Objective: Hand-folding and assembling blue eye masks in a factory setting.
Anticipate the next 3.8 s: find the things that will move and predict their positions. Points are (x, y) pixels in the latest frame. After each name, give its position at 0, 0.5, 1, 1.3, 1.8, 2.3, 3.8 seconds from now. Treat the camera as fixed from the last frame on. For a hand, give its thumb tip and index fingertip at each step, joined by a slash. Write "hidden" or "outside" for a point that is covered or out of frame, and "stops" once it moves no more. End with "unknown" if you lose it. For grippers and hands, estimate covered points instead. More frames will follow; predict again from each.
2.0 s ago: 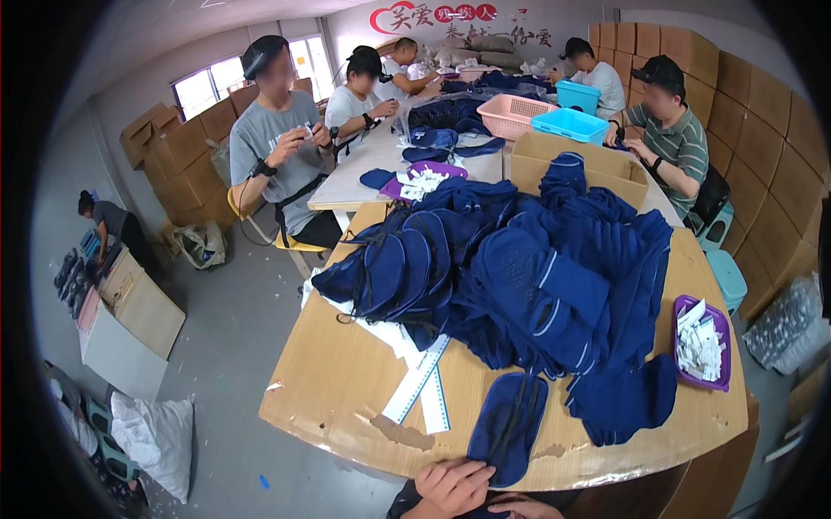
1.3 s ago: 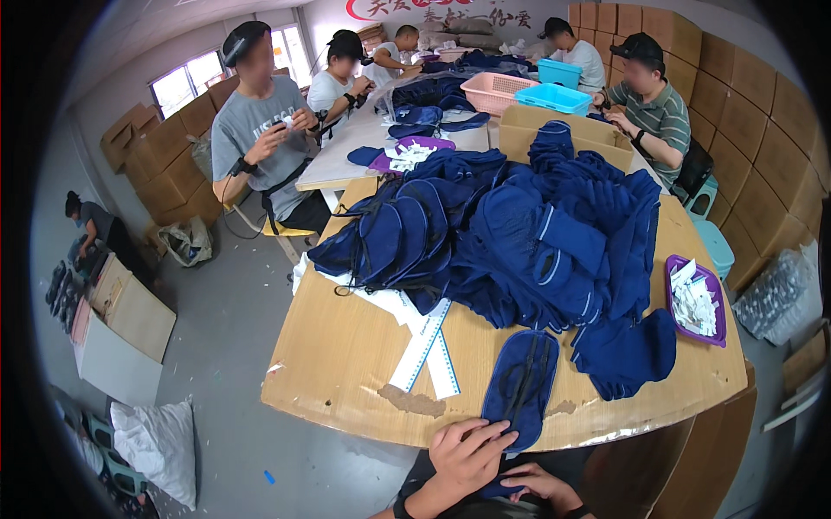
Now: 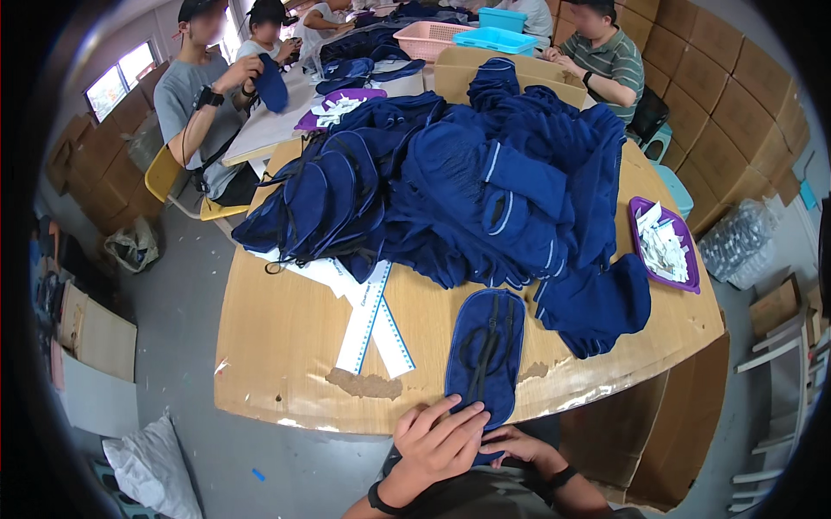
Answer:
blue eye mask with black straps: (484, 357) (488, 366) (495, 367) (493, 371) (501, 377) (486, 367) (495, 362)
folded navy socks: (487, 457) (489, 459) (487, 466) (494, 474) (513, 482) (546, 462) (503, 390)
left hand: (473, 426)/(480, 416) (476, 436)/(489, 427) (476, 435)/(487, 428) (476, 440)/(485, 438) (477, 447)/(490, 436) (491, 438)/(504, 427) (494, 439)/(504, 428)
right hand: (483, 450)/(474, 447) (483, 451)/(475, 447) (487, 460)/(480, 454) (501, 474)/(494, 464) (515, 492)/(510, 474) (543, 477)/(549, 450) (518, 411)/(510, 386)

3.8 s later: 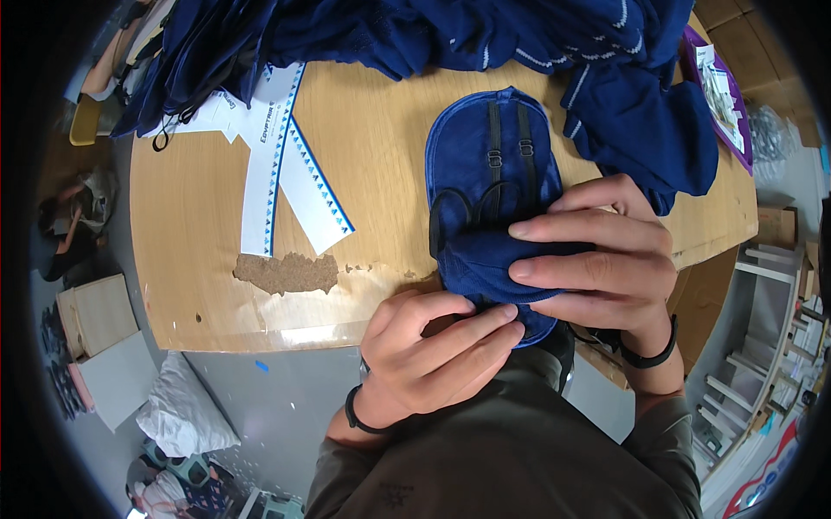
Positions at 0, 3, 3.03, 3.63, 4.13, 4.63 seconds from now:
blue eye mask with black straps: (495, 208) (511, 215) stops
folded navy socks: (513, 266) (555, 196) (556, 196) (553, 211) (545, 218) (543, 218)
left hand: (495, 336)/(512, 325) (489, 310)/(527, 280) (491, 316)/(525, 282) (498, 334)/(527, 292) (492, 318)/(518, 273) (503, 319)/(527, 303)
right hand: (536, 302)/(527, 263) (555, 233)/(575, 176) (555, 233)/(575, 176) (551, 248)/(567, 194) (544, 252)/(555, 200) (544, 249)/(557, 201)

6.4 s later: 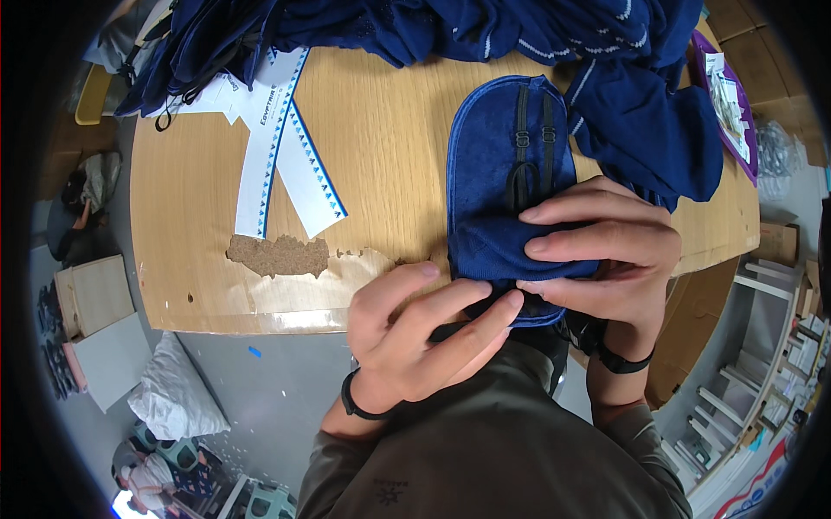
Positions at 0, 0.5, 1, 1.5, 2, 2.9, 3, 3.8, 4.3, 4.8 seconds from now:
blue eye mask with black straps: (509, 197) (509, 194) (519, 196) (515, 179) (509, 180) (520, 204) (523, 206) (524, 221) (505, 242) (499, 301)
folded navy socks: (522, 249) (518, 257) (521, 236) (529, 214) hidden hidden hidden hidden hidden hidden
left hand: (487, 313)/(506, 301) (494, 306)/(509, 301) (497, 283)/(490, 276) (504, 248)/(507, 225) (500, 223)/(503, 214) (522, 272)/(521, 223) (521, 274)/(521, 225) (512, 269)/(505, 233) (489, 338)/(502, 313) (491, 303)/(505, 307)
right hand: (534, 281)/(537, 240) (540, 290)/(535, 256) (536, 292)/(532, 240) (541, 240)/(547, 206) (541, 203)/(552, 198) (558, 210)/(562, 200) (566, 217)/(566, 200) (542, 266)/(541, 231) (541, 286)/(536, 237) (511, 340)/(504, 317)

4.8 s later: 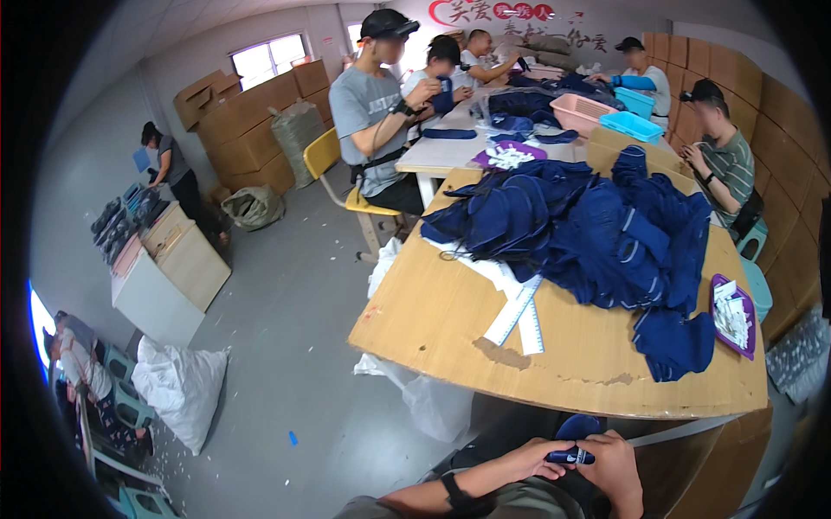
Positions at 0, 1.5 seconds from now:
blue eye mask with black straps: (576, 441) (562, 451)
left hand: (571, 442)/(574, 455) (550, 446)/(552, 436)
right hand: (577, 466)/(579, 446) (555, 454)/(569, 428)

